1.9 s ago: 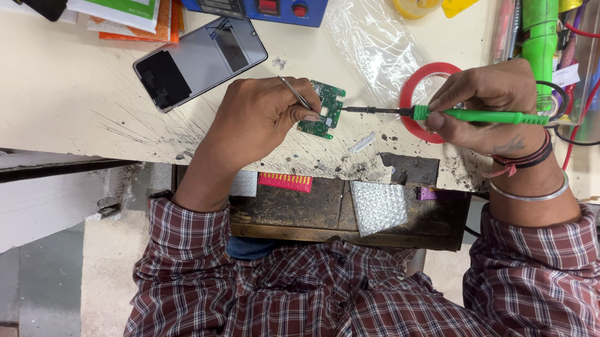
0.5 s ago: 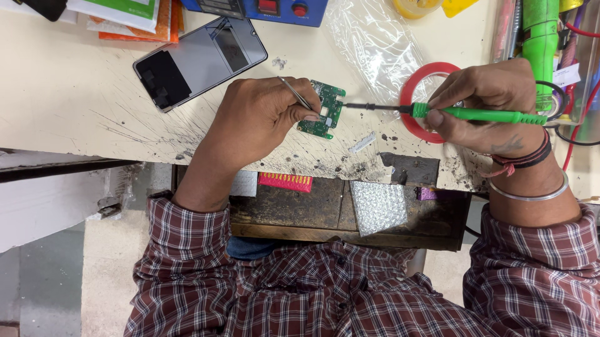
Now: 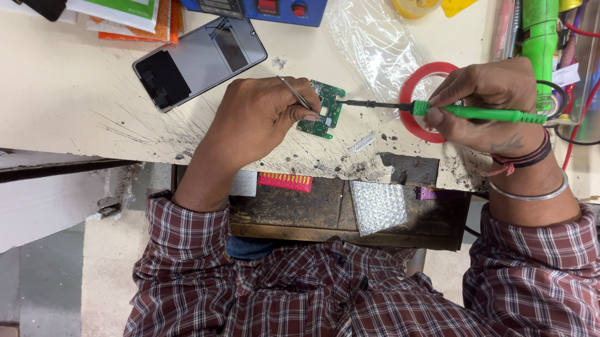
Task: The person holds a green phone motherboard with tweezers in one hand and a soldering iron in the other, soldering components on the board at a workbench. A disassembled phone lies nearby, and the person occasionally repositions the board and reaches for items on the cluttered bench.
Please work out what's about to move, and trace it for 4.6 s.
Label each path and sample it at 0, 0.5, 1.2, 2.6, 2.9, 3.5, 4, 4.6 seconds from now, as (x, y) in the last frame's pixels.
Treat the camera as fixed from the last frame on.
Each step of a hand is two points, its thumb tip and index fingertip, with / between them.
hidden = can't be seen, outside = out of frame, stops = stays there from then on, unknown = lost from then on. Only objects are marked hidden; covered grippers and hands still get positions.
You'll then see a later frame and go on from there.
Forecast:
green circuit board: (322, 110) (323, 109) (323, 109) (314, 103) (315, 98) (306, 96) stops
green soldering iron: (444, 110) (444, 112) (445, 112) (418, 99) (416, 96) (402, 93) stops
metal tweezers: (300, 97) (300, 97) (300, 97) (290, 88) (294, 82) (281, 83) stops
left hand: (319, 111)/(315, 103) (320, 111)/(316, 103) (320, 111)/(316, 103) (308, 104)/(307, 95) (310, 97)/(308, 88) (296, 95)/(297, 91) (298, 97)/(298, 91) (302, 98)/(302, 91)
right hand: (430, 112)/(442, 112) (427, 111)/(441, 111) (430, 111)/(443, 111) (410, 105)/(420, 103) (408, 101)/(416, 97) (398, 99)/(402, 95) stops

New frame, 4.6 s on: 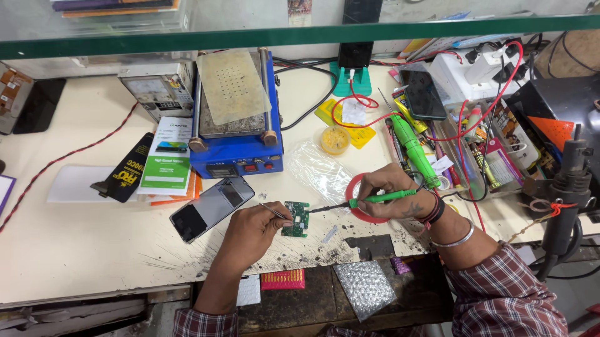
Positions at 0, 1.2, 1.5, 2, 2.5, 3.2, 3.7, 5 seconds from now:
green circuit board: (295, 219) (297, 218) (299, 217) (299, 212) (305, 199) (314, 188) (307, 226) (287, 219)
green soldering iron: (364, 201) (364, 201) (368, 200) (379, 194) (386, 191) (398, 200) (404, 201) (408, 187)
metal tweezers: (276, 213) (277, 211) (282, 212) (280, 203) (287, 192) (294, 178) (295, 189) (314, 141)
clear plastic bag: (320, 173) (320, 173) (320, 173) (320, 173) (320, 173) (320, 173) (320, 173) (302, 136)
left hand: (290, 221)/(289, 216) (291, 219)/(290, 215) (294, 220)/(291, 215) (293, 212)/(291, 206) (301, 198)/(296, 194) (312, 187)/(308, 181) (313, 210)/(308, 202) (312, 156)/(304, 150)
right hand: (363, 204)/(365, 203) (363, 204)/(369, 202) (366, 204)/(372, 201) (376, 197)/(380, 194) (382, 193)/(384, 188) (392, 195)/(399, 197) (400, 197)/(406, 199) (413, 188)/(415, 185)

